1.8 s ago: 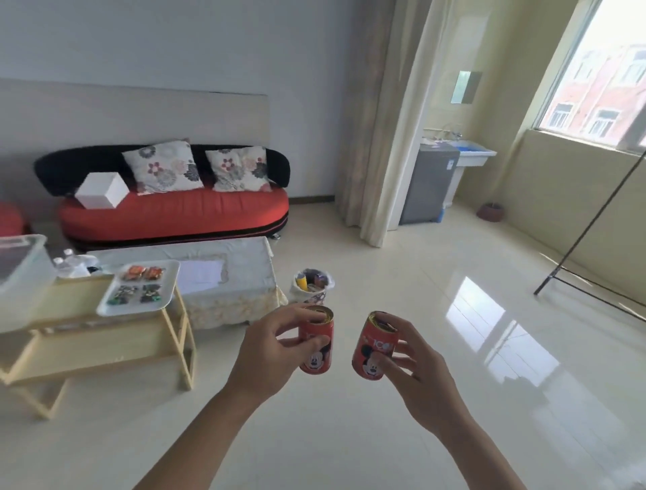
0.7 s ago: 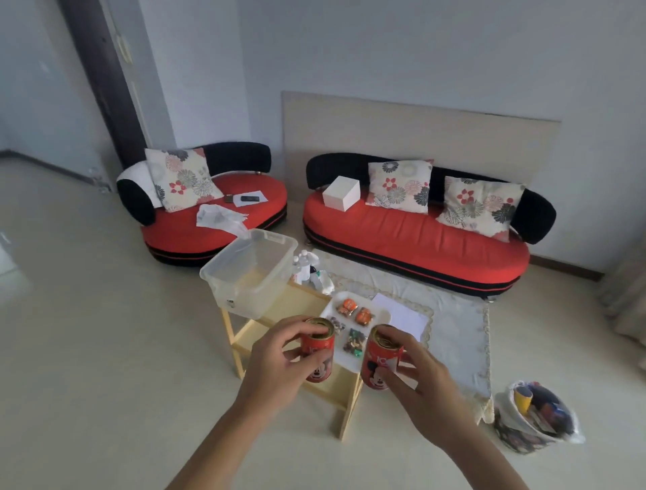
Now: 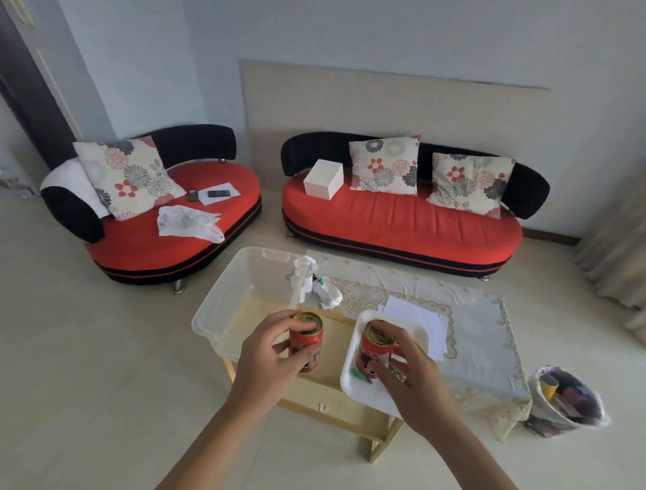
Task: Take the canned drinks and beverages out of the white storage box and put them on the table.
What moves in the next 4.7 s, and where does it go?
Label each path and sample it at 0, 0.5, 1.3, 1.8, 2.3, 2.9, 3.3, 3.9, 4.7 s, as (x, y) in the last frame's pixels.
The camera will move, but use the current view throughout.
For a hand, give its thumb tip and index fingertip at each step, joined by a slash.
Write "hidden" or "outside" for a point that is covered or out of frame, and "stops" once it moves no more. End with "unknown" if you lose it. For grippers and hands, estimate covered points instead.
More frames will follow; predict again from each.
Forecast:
red Mickey Mouse can: (306, 341) (316, 296) (324, 291) (323, 312) (323, 311) (327, 293) hidden hidden hidden
red Mickey Mouse can: (376, 350) (356, 310) (346, 300) (342, 315) (343, 320) (342, 315) (342, 315) hidden hidden
left hand: (317, 348)/(312, 327) (321, 308)/(318, 292) (331, 299)/(326, 291) (329, 320)/(324, 312) (326, 318)/(323, 312) (342, 302)/(333, 292) (358, 279)/(351, 262) (456, 311)/(481, 279) unknown
right hand: (375, 362)/(372, 328) (348, 323)/(354, 299) (342, 309)/(347, 293) (341, 323)/(344, 308) (342, 329)/(343, 312) (343, 309)/(351, 297) (393, 277)/(413, 263) (513, 366)/(587, 370) unknown

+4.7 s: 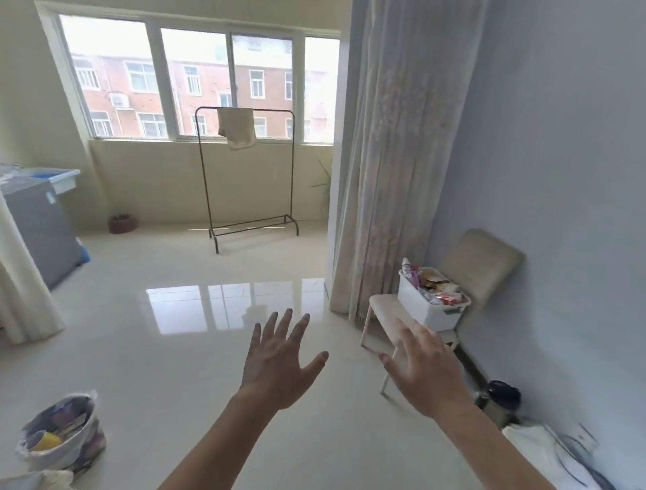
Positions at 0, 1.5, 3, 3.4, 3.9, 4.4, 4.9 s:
purple drink carton: hidden (411, 278) (411, 278) (411, 278) (411, 276) (412, 270) (414, 236)
red Mickey Mouse can: hidden (418, 274) (418, 274) (418, 274) (418, 277) (419, 267) (427, 235)
left hand: (324, 350)/(306, 307) (424, 249)/(416, 235) (412, 266)/(406, 259) (415, 275)/(409, 269) (416, 277)/(410, 271) (416, 272)/(411, 265) (418, 239)/(414, 230)
right hand: (384, 351)/(397, 321) (445, 257)/(452, 248) (425, 261)/(426, 254) (421, 278)/(418, 270) (419, 281)/(417, 276) (420, 270)/(418, 266) (425, 239)/(425, 233)

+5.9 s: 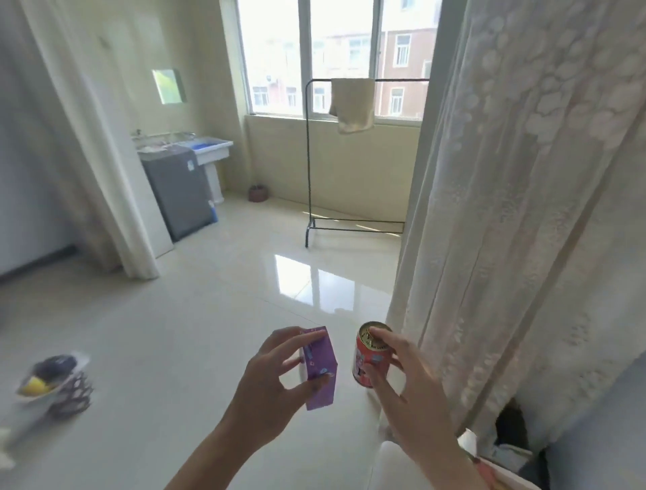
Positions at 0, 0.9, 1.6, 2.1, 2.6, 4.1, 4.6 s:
purple drink carton: (318, 367) outside hidden hidden hidden outside outside
red Mickey Mouse can: (372, 355) outside hidden hidden hidden outside outside
left hand: (325, 380)/(324, 335) outside unknown
right hand: (367, 365)/(373, 335) outside unknown

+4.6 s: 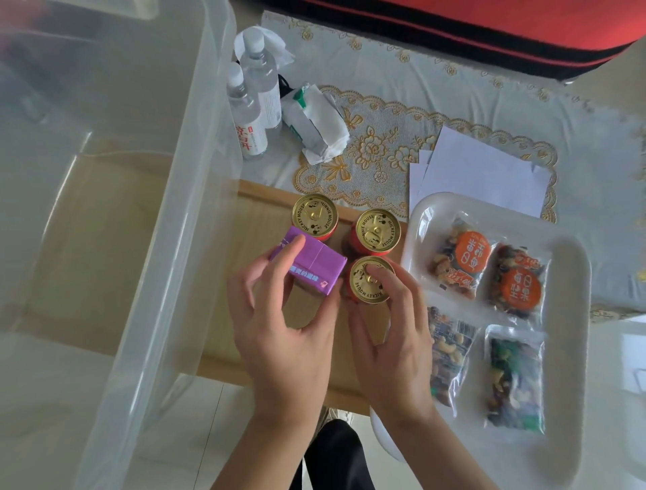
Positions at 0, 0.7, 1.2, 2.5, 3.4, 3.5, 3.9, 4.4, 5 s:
purple drink carton: (309, 263) (350, 277) hidden hidden hidden hidden hidden hidden hidden
red Mickey Mouse can: (369, 281) (432, 302) hidden hidden hidden hidden hidden hidden hidden
left hand: (330, 286)/(294, 245) (470, 360)/(354, 208) unknown
right hand: (355, 305)/(374, 269) (496, 341)/(572, 264) unknown

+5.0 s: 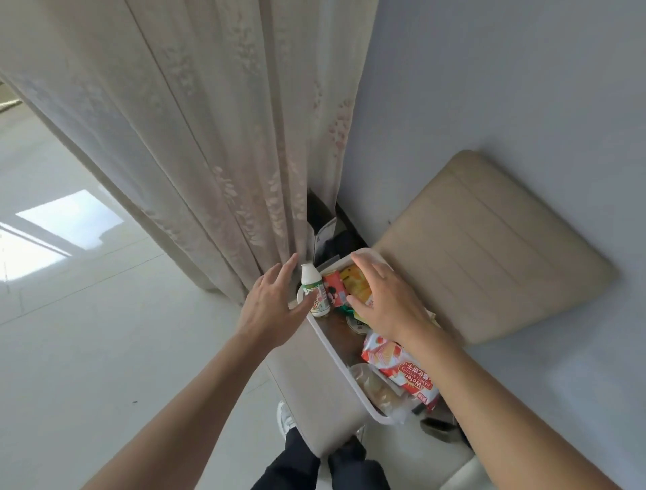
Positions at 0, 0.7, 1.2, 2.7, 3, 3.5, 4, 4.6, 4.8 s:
white bottle with green label: (315, 290) (315, 288) (316, 287) (216, 440) hidden hidden hidden hidden hidden
red Mickey Mouse can: (335, 288) (335, 286) (335, 288) (414, 326) outside hidden hidden hidden hidden
left hand: (316, 289)/(296, 251) (324, 285)/(310, 255) (324, 289)/(314, 259) (260, 430)/(177, 349) unknown
right hand: (346, 292)/(354, 250) (326, 293)/(332, 262) (327, 294)/(330, 272) (410, 387)/(425, 278) unknown

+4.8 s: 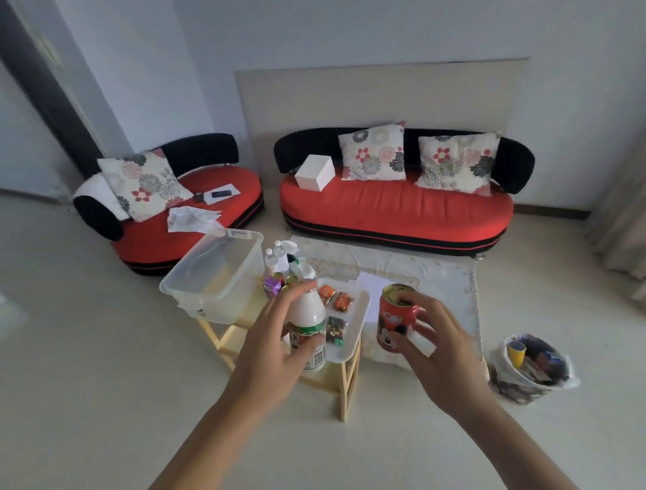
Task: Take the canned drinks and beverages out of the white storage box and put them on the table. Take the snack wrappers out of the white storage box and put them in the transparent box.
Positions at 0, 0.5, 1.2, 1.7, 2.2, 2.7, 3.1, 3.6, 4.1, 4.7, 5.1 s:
white bottle with green label: (307, 325) (258, 269) (239, 256) (255, 289) (259, 299) (262, 299) (260, 294) hidden hidden hidden hidden
red Mickey Mouse can: (397, 318) (313, 256) (268, 261) (278, 293) (279, 308) (280, 311) (278, 308) (278, 308) (278, 308) hidden hidden
left hand: (323, 337)/(315, 287) (270, 273)/(260, 238) (246, 264)/(237, 242) (261, 300)/(255, 280) (264, 307)/(258, 292) (267, 307)/(261, 291) (266, 303)/(261, 288) (277, 267)/(274, 252) (297, 237)/(303, 211) (322, 286)/(363, 250) outside/(532, 443)
right hand: (391, 336)/(400, 297) (311, 269)/(310, 244) (264, 271)/(267, 256) (276, 303)/(279, 288) (277, 316)/(281, 305) (279, 321)/(281, 303) (274, 299)/(281, 287) (286, 262)/(300, 247) (311, 236)/(339, 217) (338, 313)/(398, 302) outside

